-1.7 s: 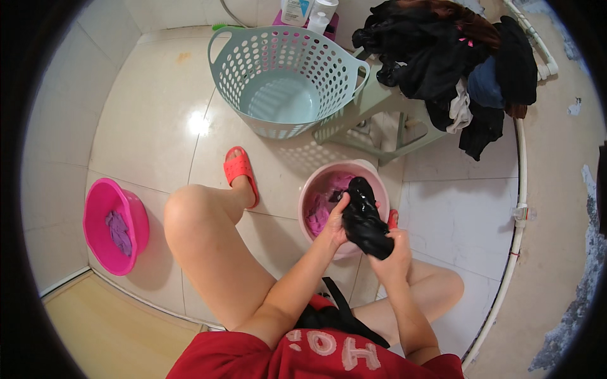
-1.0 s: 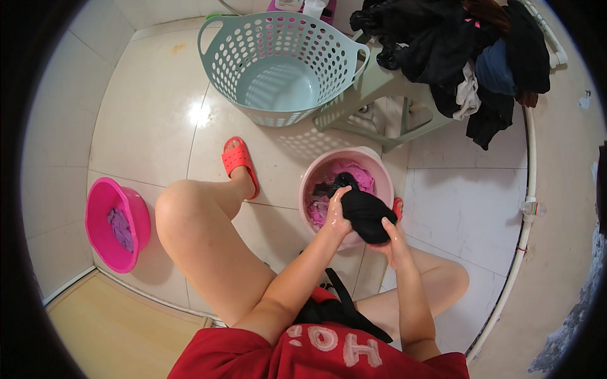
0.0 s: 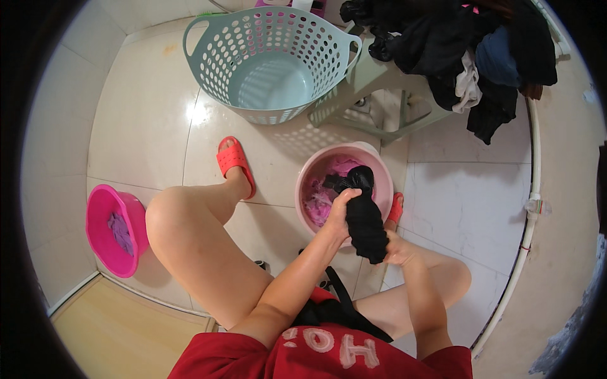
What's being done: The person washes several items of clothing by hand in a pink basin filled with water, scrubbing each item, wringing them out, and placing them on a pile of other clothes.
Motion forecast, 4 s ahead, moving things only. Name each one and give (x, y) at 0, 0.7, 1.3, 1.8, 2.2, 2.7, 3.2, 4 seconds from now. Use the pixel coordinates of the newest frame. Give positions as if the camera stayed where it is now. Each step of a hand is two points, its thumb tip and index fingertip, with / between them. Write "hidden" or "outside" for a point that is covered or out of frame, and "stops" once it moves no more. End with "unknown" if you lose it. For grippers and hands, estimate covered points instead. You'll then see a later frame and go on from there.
black garment: (364, 216) (373, 236) (339, 204) (366, 156) hidden (481, 27) stops
pink garment: (327, 195) (327, 195) (327, 195) (327, 195) (327, 195) (327, 195) (354, 196) (342, 205)
left hand: (360, 191)/(366, 197) (382, 217)/(388, 212) (340, 188)/(341, 189) (338, 128)/(358, 130) outside (416, 90)/(406, 73) (327, 178)/(329, 179) (323, 194)/(325, 195)
right hand: (382, 239)/(361, 233) (363, 204)/(368, 198) (381, 204)/(367, 202) (417, 202)/(446, 186) unknown

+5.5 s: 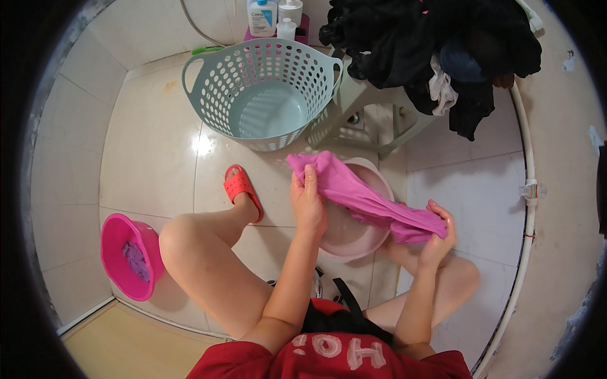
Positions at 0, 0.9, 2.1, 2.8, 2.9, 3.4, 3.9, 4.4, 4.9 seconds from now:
pink garment: (365, 200) (336, 215) (358, 218) (360, 221) (348, 220) (360, 216) (348, 219) (375, 228) (328, 212)
left hand: (306, 167)/(313, 158) (349, 243)/(335, 225) (335, 201)/(327, 189) (363, 221)/(361, 228) (355, 210)/(360, 216) (351, 193)/(367, 194) (335, 215)/(328, 221) (347, 208)/(359, 204) (336, 222)/(343, 220)
right hand: (434, 218)/(432, 207) (350, 224)/(356, 222) (380, 218)/(378, 212) (399, 212)/(399, 198) (398, 206)/(402, 196) (377, 238)/(386, 228) (382, 238)/(390, 238) (426, 249)/(430, 235) (342, 240)/(338, 226)

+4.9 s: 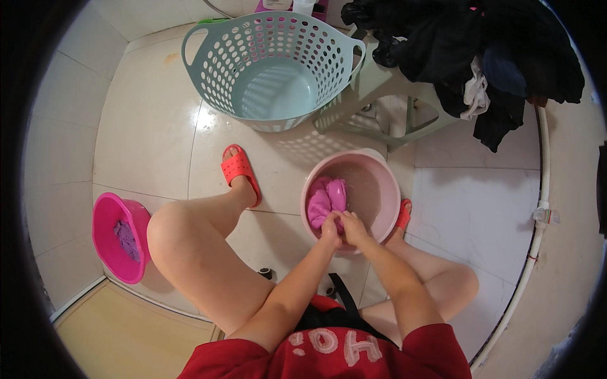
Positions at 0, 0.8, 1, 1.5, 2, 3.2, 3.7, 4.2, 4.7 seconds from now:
pink garment: (327, 201) (364, 224) (373, 221) (377, 223) (368, 216) (375, 248) (353, 248) (340, 245) (282, 171)
left hand: (334, 212)/(342, 211) (342, 198)/(375, 199) (358, 195)/(375, 197) (369, 203)/(379, 203) (365, 200)/(374, 199) (389, 231)/(390, 222) (367, 232)/(349, 215) (362, 240)/(352, 213) (305, 147)/(287, 122)
right hand: (340, 231)/(336, 215) (358, 257)/(365, 243) (389, 249)/(402, 231) (400, 237)/(386, 226) (373, 253)/(390, 222) (355, 209)/(352, 195) (347, 208)/(347, 206) (366, 196)/(358, 199) (371, 224)/(370, 224)

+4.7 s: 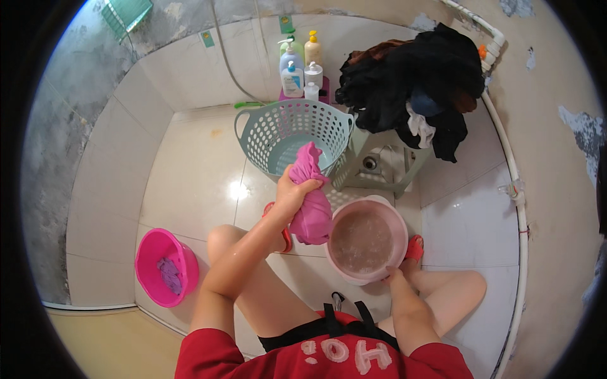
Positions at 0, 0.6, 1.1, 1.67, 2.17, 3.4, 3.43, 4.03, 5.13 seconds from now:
pink garment: (309, 197) (303, 176) (304, 174) (312, 176) (314, 184) (453, 48) (453, 48) (409, 35) (415, 36)
light pink basin: (366, 240) (355, 224) (340, 230) (366, 226) (354, 237) (381, 239) (381, 239) (381, 239) (374, 237)
left hand: (321, 181)/(311, 170) (308, 157)/(297, 150) (307, 154)/(297, 150) (309, 153)/(299, 149) (310, 161)/(304, 155) (446, 110)/(455, 61) (445, 105)/(454, 59) (390, 77)/(390, 46) (359, 216)/(351, 202)
right hand: (392, 264)/(391, 265) (364, 230)/(370, 229) (317, 235)/(326, 237) (397, 223)/(397, 225) (369, 261)/(376, 266) (464, 64)/(477, 67) (465, 62)/(478, 64) (412, 50)/(433, 39) (506, 187)/(508, 182)

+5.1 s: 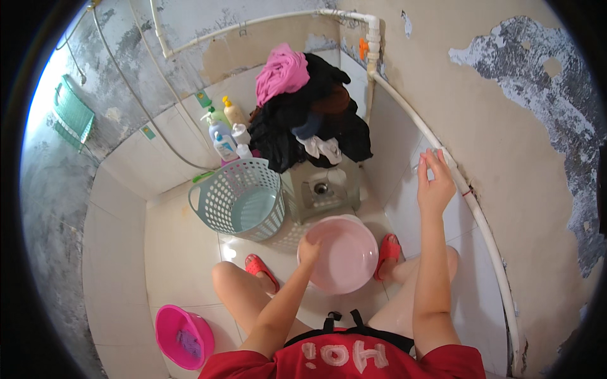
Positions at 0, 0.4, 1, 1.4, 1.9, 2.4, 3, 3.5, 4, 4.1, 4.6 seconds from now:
light pink basin: (339, 254) (344, 255) (347, 249) (357, 242) stops
white cloth: (321, 148) (321, 148) (321, 148) (321, 148) (315, 141) (329, 149) (331, 162) (344, 198) (391, 326) (389, 315) (380, 233)
left hand: (320, 241)/(310, 231) (320, 276)/(320, 277) (330, 264)/(328, 267) (339, 259)/(339, 262) (338, 261)/(339, 260) (306, 126)/(299, 93) (304, 128)/(297, 106) (303, 130)/(296, 107) (302, 129)/(296, 107) (300, 136)/(292, 112) (376, 243)/(370, 228)
right hand: (425, 162)/(427, 156) (432, 162)/(433, 155) (434, 162)/(432, 157) (426, 171)/(429, 162) (316, 147)/(322, 146) (345, 153)/(344, 159) (365, 176)/(367, 185) (388, 247)/(393, 253) (439, 278)/(435, 280) (419, 248)/(414, 252) (400, 216)/(400, 222)

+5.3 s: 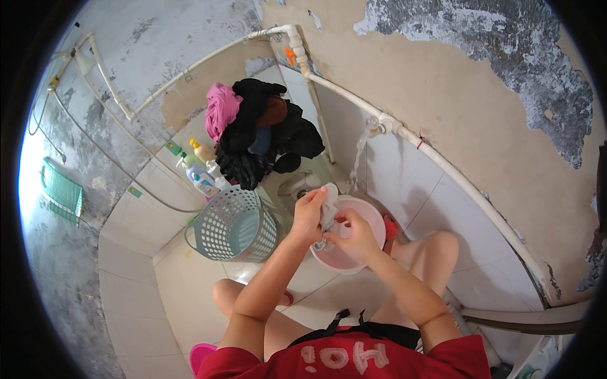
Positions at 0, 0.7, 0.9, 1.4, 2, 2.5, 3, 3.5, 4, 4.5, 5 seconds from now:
white cloth: (327, 210) (352, 208) (353, 197) (365, 156) (366, 159) (371, 154) stops
left hand: (322, 187)/(331, 193) (340, 193)/(335, 184) (345, 169)/(347, 167) (359, 147)/(356, 155) (337, 252)/(335, 253) (343, 258)/(344, 264) (340, 241)/(349, 241) (445, 293)/(457, 277) (379, 257)/(384, 252) (353, 296)/(359, 285) (355, 291)/(365, 280)
right hand: (332, 229)/(338, 217) (363, 190)/(353, 179) (357, 168)/(348, 160) (381, 130)/(380, 124) (372, 132)/(374, 118) (376, 132)/(376, 116) (376, 166)/(392, 147) (459, 329)/(459, 321) (413, 280)/(413, 278) (360, 324)/(370, 322) (336, 331)/(359, 323)

